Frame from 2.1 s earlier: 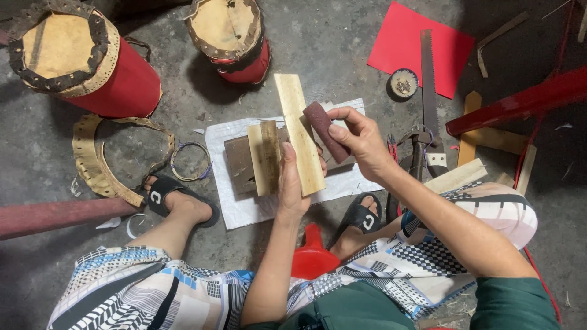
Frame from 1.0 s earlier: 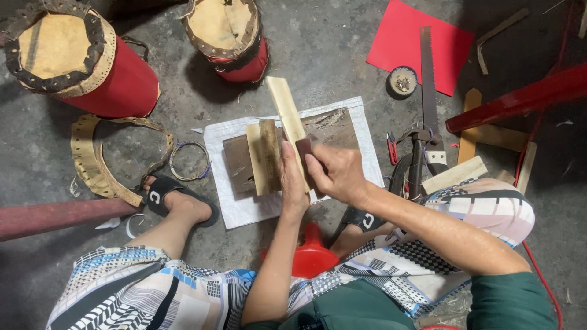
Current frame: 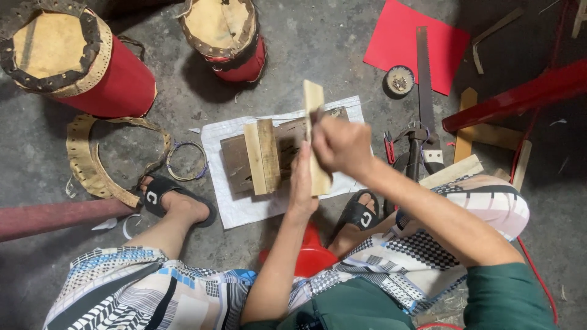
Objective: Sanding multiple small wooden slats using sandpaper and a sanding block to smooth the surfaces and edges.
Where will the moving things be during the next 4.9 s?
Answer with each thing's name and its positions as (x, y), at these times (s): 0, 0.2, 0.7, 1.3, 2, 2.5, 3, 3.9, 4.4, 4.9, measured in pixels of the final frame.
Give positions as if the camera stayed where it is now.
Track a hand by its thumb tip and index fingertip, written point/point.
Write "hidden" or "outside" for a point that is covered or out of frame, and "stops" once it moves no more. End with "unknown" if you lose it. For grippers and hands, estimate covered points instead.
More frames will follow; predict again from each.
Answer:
pale flat wooden slat: (316, 138) (310, 137) (311, 139) (320, 139) (316, 138) (318, 137) (320, 136) (313, 148) (313, 143) (330, 149)
curled maroon sandpaper: (321, 136) (310, 150) (316, 151) (323, 136) (317, 145) (319, 137) (319, 139) (309, 143) (307, 142) (339, 95)
left hand: (303, 142)/(321, 146) (297, 139)/(315, 137) (300, 141)/(315, 144) (304, 143)/(322, 155) (301, 142)/(320, 152) (304, 139)/(319, 152) (306, 139)/(321, 153) (296, 152)/(316, 157) (295, 148)/(322, 145) (315, 151)/(336, 157)
right hand: (315, 129)/(325, 138) (310, 140)/(320, 148) (311, 143)/(319, 154) (318, 129)/(328, 139) (309, 140)/(324, 146) (313, 135)/(324, 140) (312, 135)/(324, 142) (307, 145)/(317, 148) (309, 142)/(320, 146) (335, 95)/(345, 101)

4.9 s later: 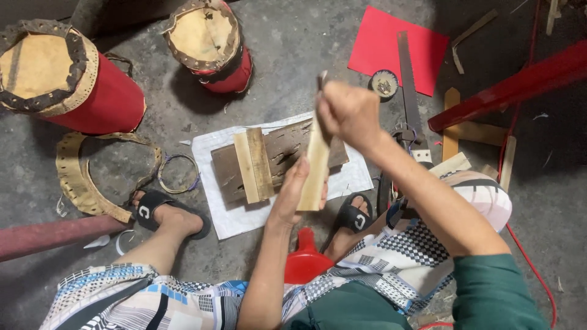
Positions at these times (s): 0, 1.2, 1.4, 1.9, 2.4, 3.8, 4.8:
pale flat wooden slat: (318, 153) (318, 149) (314, 148) (319, 149) (312, 146) (312, 162) (267, 137)
curled maroon sandpaper: (324, 99) (327, 91) (308, 129) (331, 88) (312, 127) (355, 90) (331, 118)
left hand: (303, 156)/(325, 161) (307, 158)/(323, 151) (303, 157)/(320, 145) (307, 160)/(320, 144) (304, 157)/(313, 135) (308, 161)/(314, 153) (272, 147)/(274, 149)
right hand: (320, 99)/(330, 105) (326, 80)/(337, 94) (310, 131)/(320, 137) (328, 80)/(339, 93) (316, 115)/(320, 131) (358, 73)/(360, 93) (330, 100)/(329, 109)

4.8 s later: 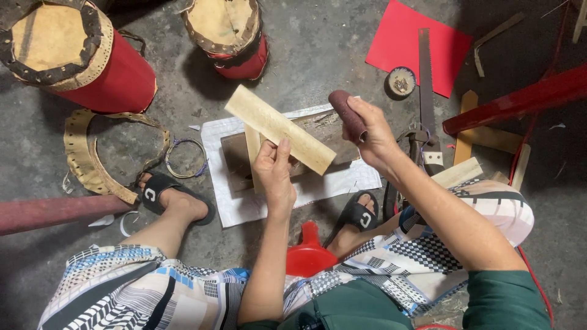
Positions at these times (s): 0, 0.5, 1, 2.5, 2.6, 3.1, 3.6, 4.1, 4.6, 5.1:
pale flat wooden slat: (281, 130) (335, 151) (327, 151) (329, 151) (328, 152) (335, 158) (327, 153) (327, 154) (332, 159) (332, 160)
curled maroon sandpaper: (348, 115) (358, 102) (380, 74) (344, 110) (336, 123) (344, 113) (329, 131) (328, 128) (351, 97) (347, 100)
left hand: (286, 140)/(287, 142) (331, 153)/(330, 143) (314, 145)/(334, 134) (311, 151)/(324, 138) (311, 150)/(328, 142) (323, 153)/(336, 143) (312, 152)/(333, 156) (312, 149)/(334, 153) (317, 154)/(337, 149) (320, 157)/(338, 148)
right hand: (349, 96)/(346, 106) (362, 84)/(358, 91) (387, 63)/(375, 67) (342, 91)/(344, 119) (330, 109)/(339, 128) (338, 93)/(347, 111) (323, 118)/(333, 131) (322, 123)/(333, 137) (345, 80)/(350, 96) (340, 82)/(349, 102)

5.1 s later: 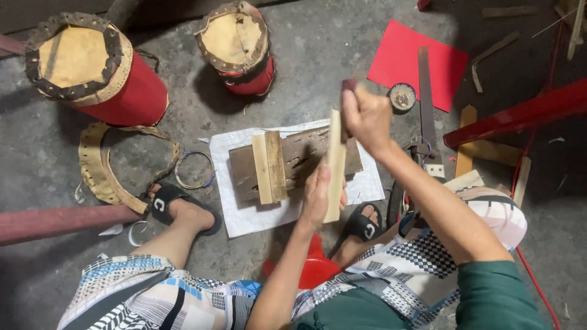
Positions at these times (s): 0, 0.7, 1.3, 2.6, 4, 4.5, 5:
pale flat wooden slat: (335, 166) (327, 163) (324, 162) (332, 165) (322, 163) (330, 164) (323, 163)
curled maroon sandpaper: (349, 108) (327, 144) (334, 126) (346, 120) (322, 143) (349, 107) (331, 129)
left hand: (323, 163)/(340, 155) (313, 158)/(336, 161) (310, 157)/(330, 151) (322, 162)/(338, 154) (307, 160)/(326, 147) (317, 162)/(332, 148) (310, 160)/(328, 149)
right hand: (343, 91)/(351, 110) (319, 136)/(329, 149) (330, 112)/(339, 124) (345, 104)/(354, 121) (320, 135)/(327, 143) (346, 91)/(352, 108) (326, 112)/(337, 124)

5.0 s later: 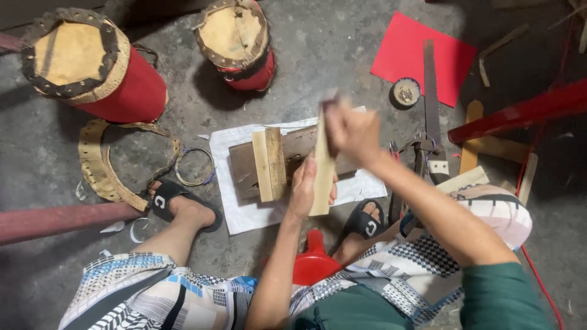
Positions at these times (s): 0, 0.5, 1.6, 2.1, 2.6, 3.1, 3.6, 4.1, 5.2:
pale flat wooden slat: (323, 160) (320, 157) (332, 160) (315, 154) (330, 158) (320, 157) (295, 143) (294, 162) (302, 162)
curled maroon sandpaper: (330, 126) (321, 143) (350, 97) (321, 139) (376, 87) (354, 108) (341, 136) (336, 139) (341, 137)
left hand: (309, 157)/(328, 145) (308, 156)/(325, 143) (315, 160)/(331, 143) (298, 155)/(320, 146) (331, 173)/(337, 152) (323, 160)/(325, 148) (309, 154)/(294, 142) (256, 140)/(253, 138) (277, 144)/(259, 142)
right hand: (326, 108)/(336, 120) (320, 118)/(332, 134) (343, 77)/(352, 95) (316, 127)/(324, 142) (379, 72)/(375, 91) (357, 90)/(353, 110) (348, 126)/(340, 137) (338, 137)/(335, 151) (343, 133)/(341, 146)

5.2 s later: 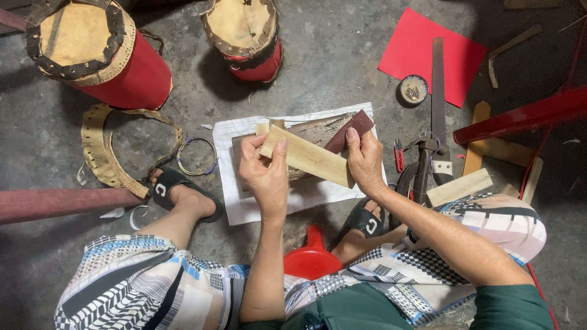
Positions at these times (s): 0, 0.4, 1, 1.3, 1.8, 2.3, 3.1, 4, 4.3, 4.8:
pale flat wooden slat: (309, 157) (309, 159) (297, 122) (330, 121) (315, 121) (299, 120) (338, 124) stops
curled maroon sandpaper: (349, 133) (350, 129) (369, 102) (373, 100) (347, 129) (327, 142) (353, 113) (352, 116) (349, 115) (351, 125)
left hand: (284, 138)/(267, 134) (281, 136)/(273, 125) (267, 140)/(261, 123) (305, 161)/(307, 126) (337, 150)/(301, 122) (304, 137)/(284, 117) (321, 142)/(328, 119) stops
right hand: (351, 129)/(348, 143) (351, 124)/(348, 137) (377, 103)/(369, 102) (376, 98)/(375, 96) (352, 119)/(371, 90) (338, 156)/(337, 124) (355, 121)/(361, 105) (356, 122)/(356, 119) (353, 125)/(351, 126) (354, 123)/(352, 122)

